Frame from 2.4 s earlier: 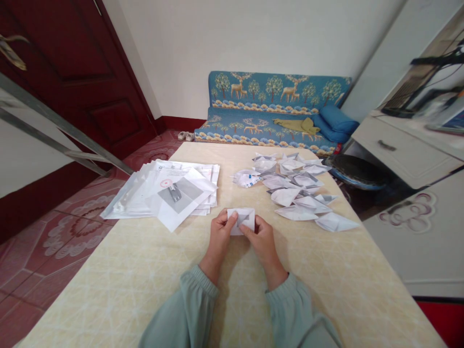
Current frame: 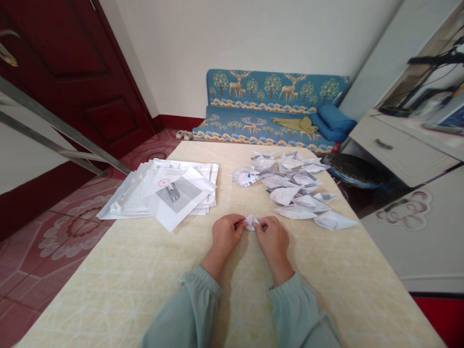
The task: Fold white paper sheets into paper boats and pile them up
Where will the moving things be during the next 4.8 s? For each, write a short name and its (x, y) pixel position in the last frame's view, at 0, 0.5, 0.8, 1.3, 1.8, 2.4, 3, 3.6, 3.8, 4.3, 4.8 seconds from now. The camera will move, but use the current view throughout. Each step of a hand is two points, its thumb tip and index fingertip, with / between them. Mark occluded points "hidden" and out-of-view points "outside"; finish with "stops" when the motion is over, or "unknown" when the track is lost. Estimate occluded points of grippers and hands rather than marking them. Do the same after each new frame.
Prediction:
left hand: (245, 224)/(246, 222) (243, 222)/(241, 226) (243, 222)/(240, 227) (244, 224)/(241, 218) (245, 223)/(245, 223) (245, 223)/(246, 224) (250, 225)/(248, 223) (253, 229)/(253, 229) (256, 237)/(251, 246) (250, 222)/(248, 231) (251, 224)/(251, 231)
right hand: (257, 223)/(259, 228) (257, 222)/(259, 226) (256, 222)/(258, 227) (257, 223)/(257, 218) (257, 223)/(255, 223) (253, 219)/(251, 218) (260, 218)/(259, 219) (259, 219)/(258, 222) (252, 225)/(251, 228) (248, 221)/(251, 223) (256, 217)/(254, 229)

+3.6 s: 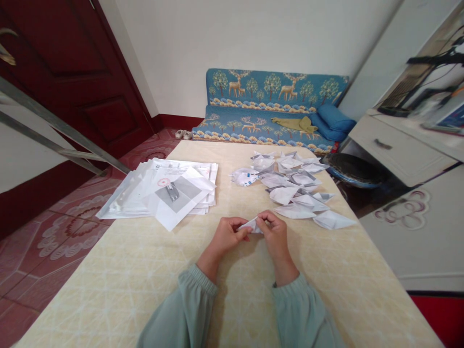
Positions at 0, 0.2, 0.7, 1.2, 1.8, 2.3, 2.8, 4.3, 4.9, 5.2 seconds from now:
folded white paper boat: (252, 225) (246, 229) (243, 219) (244, 221) (244, 221) (243, 220) (243, 219) (248, 215) (254, 214) (256, 214)
left hand: (253, 229)/(253, 229) (255, 236)/(250, 246) (249, 221)/(247, 231) (251, 223)/(250, 230) (251, 223)/(247, 231) (249, 223)/(245, 232) (250, 221)/(246, 229) (248, 219)/(245, 230) (251, 221)/(247, 230) (251, 222)/(251, 228)
right hand: (259, 219)/(258, 222) (251, 224)/(250, 227) (247, 220)/(250, 223) (255, 217)/(254, 228) (251, 218)/(254, 227) (250, 218)/(250, 224) (250, 218)/(251, 224) (255, 216)/(256, 222) stops

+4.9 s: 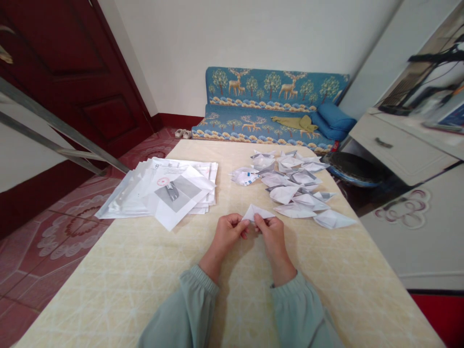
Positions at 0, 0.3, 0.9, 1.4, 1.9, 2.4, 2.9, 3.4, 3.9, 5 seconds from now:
folded white paper boat: (254, 214) (256, 214) (256, 213) (251, 216) (245, 222) stops
left hand: (251, 220)/(247, 229) (251, 221)/(251, 228) (251, 220)/(254, 228) (249, 217)/(248, 218) (242, 213)/(239, 220) (244, 214)/(242, 219) (245, 215)/(242, 223) (244, 215)/(242, 223) (248, 217)/(245, 223) (244, 215)/(244, 224)
right hand: (256, 214)/(256, 226) (257, 213)/(256, 224) (257, 213)/(257, 223) (252, 216)/(252, 222) (245, 221)/(246, 226) (245, 221)/(246, 226) (245, 221)/(246, 225) (246, 219)/(247, 225) (248, 217)/(251, 226) (244, 222)/(251, 229)

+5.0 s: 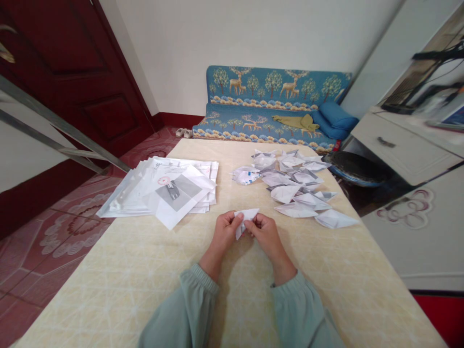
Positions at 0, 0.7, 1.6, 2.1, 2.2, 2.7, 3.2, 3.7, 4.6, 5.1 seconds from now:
left hand: (245, 214)/(245, 223) (254, 221)/(252, 217) (245, 215)/(243, 218) (245, 215)/(242, 220) (245, 215)/(242, 220) (246, 214)/(242, 220) (245, 214)/(242, 220) (245, 213)/(243, 218) (247, 216)/(244, 218) (250, 218)/(247, 219)
right hand: (244, 221)/(251, 228) (253, 214)/(256, 226) (249, 216)/(249, 224) (249, 217)/(249, 224) (249, 217)/(248, 224) (248, 217)/(249, 225) (248, 217)/(249, 225) (247, 217)/(249, 225) (244, 219)/(249, 225) (251, 215)/(250, 227)

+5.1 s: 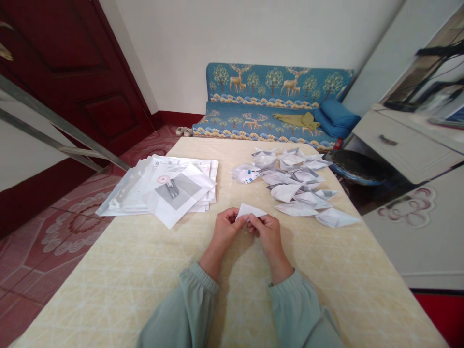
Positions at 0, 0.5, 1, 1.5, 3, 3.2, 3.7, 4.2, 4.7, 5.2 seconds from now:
folded white paper boat: (249, 213) (253, 209) (255, 210) (254, 205) (244, 222) (244, 223) (246, 224) (257, 220) (254, 217) (247, 219)
left hand: (250, 216)/(247, 218) (246, 213)/(240, 215) (246, 215)/(243, 214) (248, 214)/(244, 213) (241, 221)/(250, 210) (240, 224)/(247, 211) (248, 217)/(251, 214) (249, 222)/(259, 213) (258, 229)/(250, 225) (251, 218)/(244, 206)
right hand: (251, 214)/(250, 225) (261, 210)/(257, 218) (275, 208)/(268, 218) (258, 210)/(256, 209) (252, 220)/(247, 213) (253, 222)/(247, 217) (253, 219)/(249, 216) (260, 213)/(260, 211) (258, 215)/(257, 219) (252, 215)/(252, 221)

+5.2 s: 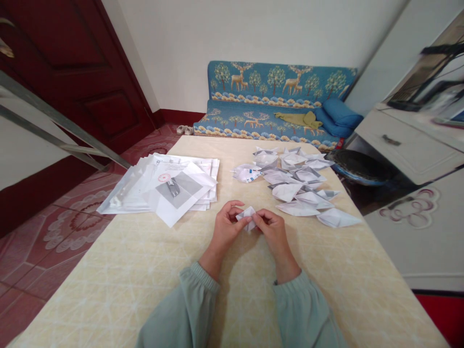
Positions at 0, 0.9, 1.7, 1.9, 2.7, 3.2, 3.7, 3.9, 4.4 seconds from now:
left hand: (252, 218)/(245, 205) (247, 215)/(246, 216) (250, 216)/(248, 212) (246, 213)/(247, 212) (247, 216)/(250, 218) (246, 212)/(249, 216) (249, 213)/(249, 211) (252, 218)/(250, 212) (245, 223)/(246, 212)
right hand: (254, 215)/(253, 220) (246, 221)/(249, 226) (254, 214)/(252, 221) (254, 214)/(252, 221) (251, 216)/(249, 220) (251, 212)/(250, 221) (255, 210)/(253, 216) (254, 211)/(254, 219) (252, 212)/(251, 220)

